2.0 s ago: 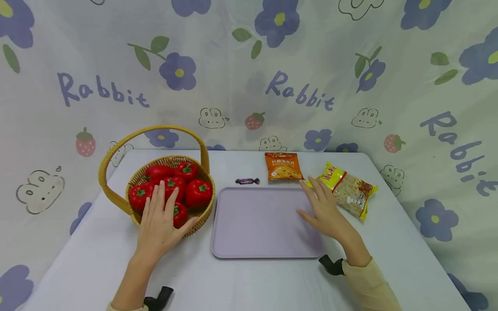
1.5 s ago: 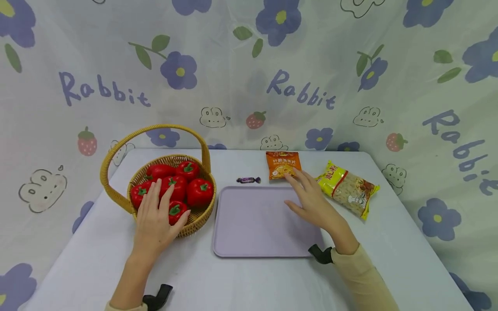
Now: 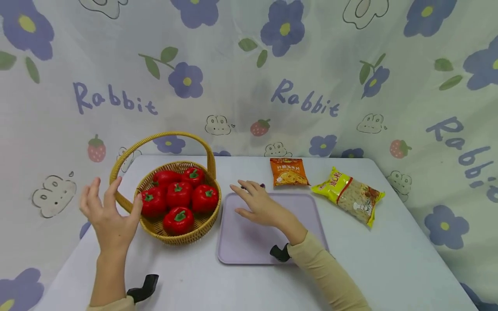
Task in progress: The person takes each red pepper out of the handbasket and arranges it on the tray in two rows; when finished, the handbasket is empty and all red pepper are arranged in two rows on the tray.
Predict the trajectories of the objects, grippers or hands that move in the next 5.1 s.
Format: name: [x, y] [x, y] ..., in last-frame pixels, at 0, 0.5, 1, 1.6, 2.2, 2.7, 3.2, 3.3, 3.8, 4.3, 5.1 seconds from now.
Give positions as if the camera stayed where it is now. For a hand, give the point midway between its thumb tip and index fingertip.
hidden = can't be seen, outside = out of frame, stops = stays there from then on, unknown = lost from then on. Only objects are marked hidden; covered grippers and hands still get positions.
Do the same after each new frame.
red bell pepper: [205, 199] [205, 199] [205, 199] [205, 199] [205, 199] [205, 199] [200, 197] [200, 197] [199, 197] [199, 195] [209, 184]
left hand: [117, 189] [106, 184] [111, 188] [112, 188] [111, 184] [112, 170] [120, 160] [119, 161] stops
right hand: [228, 200] [210, 202] [200, 203] [195, 197] [193, 197] [192, 197] [191, 197] [191, 197] [191, 197] [190, 195] [201, 184]

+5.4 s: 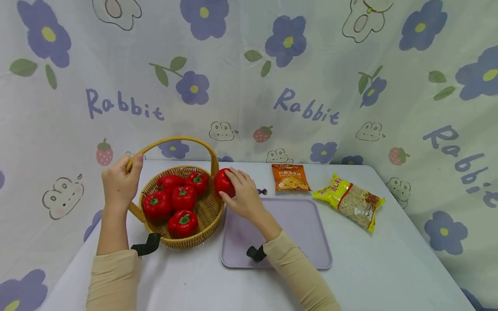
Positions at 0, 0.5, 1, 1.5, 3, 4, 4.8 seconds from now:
red bell pepper: [225, 182] [239, 183] [242, 191] [240, 195] [235, 198] stops
right hand: [217, 183] [231, 183] [234, 191] [231, 195] [222, 193] [190, 208] [177, 223]

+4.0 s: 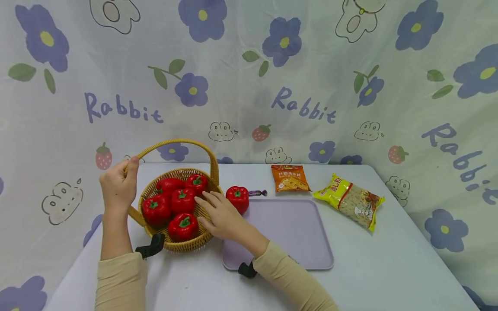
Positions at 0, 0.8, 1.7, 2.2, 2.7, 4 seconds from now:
right hand: [190, 211] [178, 226] [173, 230] stops

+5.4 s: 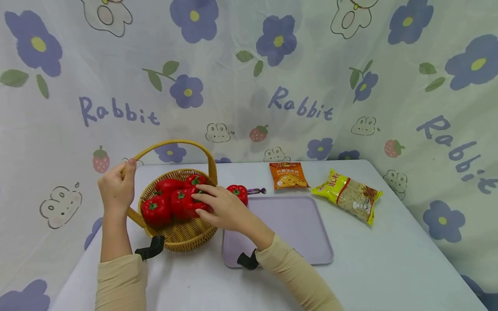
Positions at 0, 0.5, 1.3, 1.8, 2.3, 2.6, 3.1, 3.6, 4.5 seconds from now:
red bell pepper: [198, 200] [210, 194] [244, 184] [257, 185] [261, 193] [260, 195] [260, 198] stops
right hand: [188, 206] [205, 196] [237, 187] [251, 188] [256, 193] [255, 195] [253, 198] stops

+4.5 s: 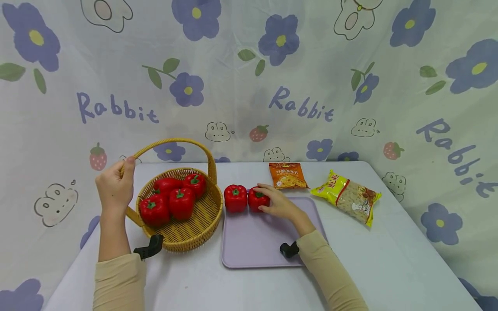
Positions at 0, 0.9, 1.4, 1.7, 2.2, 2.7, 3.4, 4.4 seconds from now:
right hand: [251, 200] [239, 191] [218, 189] [205, 194] [185, 199] [176, 204] [169, 209] [172, 208]

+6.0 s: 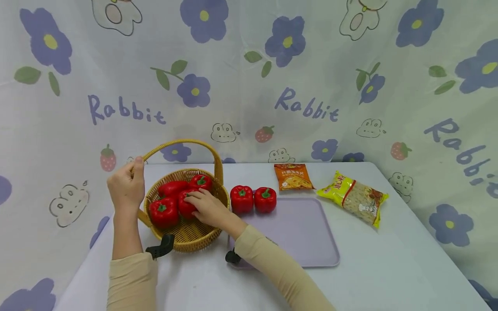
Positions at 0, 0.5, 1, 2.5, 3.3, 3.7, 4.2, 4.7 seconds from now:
red bell pepper: [189, 204] [190, 203] [192, 200] [291, 173] [289, 194] stops
right hand: [182, 208] [182, 206] [186, 203] [286, 175] [285, 196] stops

